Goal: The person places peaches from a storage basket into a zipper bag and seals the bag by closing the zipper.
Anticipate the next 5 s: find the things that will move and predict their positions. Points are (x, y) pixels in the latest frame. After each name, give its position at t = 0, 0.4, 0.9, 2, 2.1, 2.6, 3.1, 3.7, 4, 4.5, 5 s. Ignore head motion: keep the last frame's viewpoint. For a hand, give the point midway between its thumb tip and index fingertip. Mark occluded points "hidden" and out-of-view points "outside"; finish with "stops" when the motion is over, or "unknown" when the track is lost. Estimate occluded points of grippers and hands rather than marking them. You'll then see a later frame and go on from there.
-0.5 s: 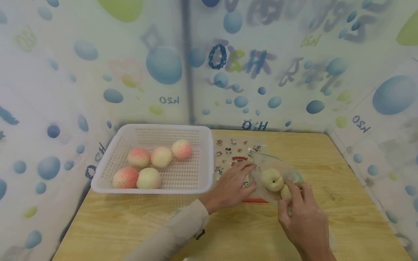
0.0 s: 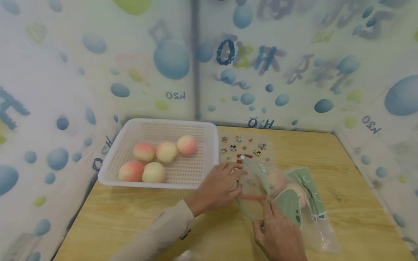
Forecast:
cream peach with pink tip: (167, 152) (167, 152) hidden (169, 151) (169, 151) (170, 153) (175, 153) (193, 160) (204, 162) (228, 176) (251, 193)
left hand: (240, 178) (210, 166) (173, 150) (168, 151) (168, 152) (171, 153) (176, 153) (192, 160) (203, 163) (224, 178) (249, 196)

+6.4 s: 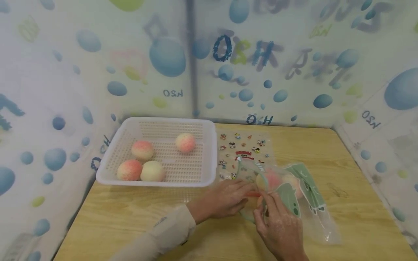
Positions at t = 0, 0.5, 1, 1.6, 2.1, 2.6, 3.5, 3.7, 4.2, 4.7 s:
pale yellow peach with blush: (153, 172) (153, 172) (153, 172) (153, 172) (156, 171) (161, 170) (174, 163) (179, 163) (191, 161) (203, 163)
left hand: (249, 194) (230, 187) (199, 168) (158, 161) (156, 169) (161, 167) (177, 162) (180, 162) (190, 163) (202, 167)

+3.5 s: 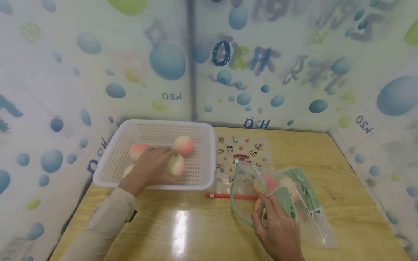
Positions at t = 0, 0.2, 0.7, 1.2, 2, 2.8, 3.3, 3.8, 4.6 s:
pale yellow peach with blush: (174, 165) (179, 165) (191, 164) (203, 165) (245, 193) stops
left hand: (175, 165) (178, 164) (189, 166) (201, 170) (241, 197) (240, 200) (231, 200) (228, 200) (210, 175)

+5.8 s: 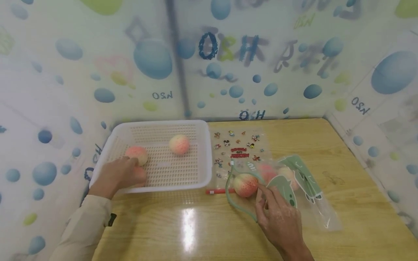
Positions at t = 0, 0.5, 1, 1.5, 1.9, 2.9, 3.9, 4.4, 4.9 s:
red and yellow peach: (135, 176) (136, 176) (143, 174) (155, 168) (166, 162) (212, 173) (252, 198) hidden hidden
left hand: (135, 174) (137, 176) (146, 171) (158, 167) (167, 161) (210, 178) (252, 198) (250, 208) (236, 188)

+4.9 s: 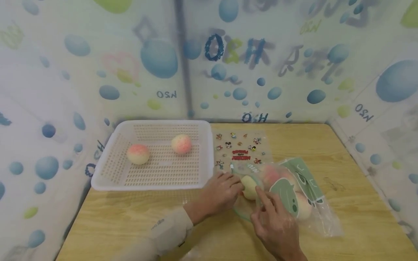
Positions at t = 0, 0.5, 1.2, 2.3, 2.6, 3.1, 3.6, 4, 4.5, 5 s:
clear zipper bag with green print: (286, 194) (285, 196) (285, 196) (286, 192) (289, 190) (287, 188) (295, 184) (307, 176) (314, 171) (309, 166)
pale yellow peach with blush: (250, 187) (250, 187) (250, 187) (260, 186) (264, 185) (272, 179) (285, 174) (297, 170) (302, 168) (293, 172)
red and yellow peach: hidden hidden hidden hidden (280, 210) (291, 202) (302, 193) (314, 186) (319, 181) (309, 175)
pink peach: (272, 175) (272, 175) (272, 175) (279, 178) (281, 177) hidden hidden hidden hidden hidden
left hand: (237, 190) (229, 167) (232, 166) (233, 159) (233, 156) (235, 155) (243, 150) (253, 141) (258, 132) (254, 125)
right hand: (254, 199) (251, 215) (249, 224) (273, 212) (286, 206) (310, 197) (338, 183) (367, 165) (385, 157) (387, 155)

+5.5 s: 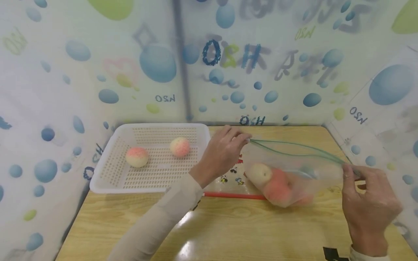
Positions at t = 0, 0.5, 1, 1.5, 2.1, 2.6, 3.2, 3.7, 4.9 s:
clear zipper bag with green print: (294, 173) (276, 189) (274, 192) (274, 193) (275, 194) (272, 193) (274, 194) (280, 194) (279, 195)
red and yellow peach: (278, 190) (270, 205) (265, 202) (265, 202) (265, 202) hidden hidden hidden hidden
left hand: (246, 139) (249, 161) (251, 170) (246, 170) (243, 170) (237, 168) (236, 167) (252, 177) (243, 176)
right hand: (350, 164) (291, 177) (254, 173) (250, 174) (249, 175) (252, 178) (254, 179) (258, 180) (256, 185)

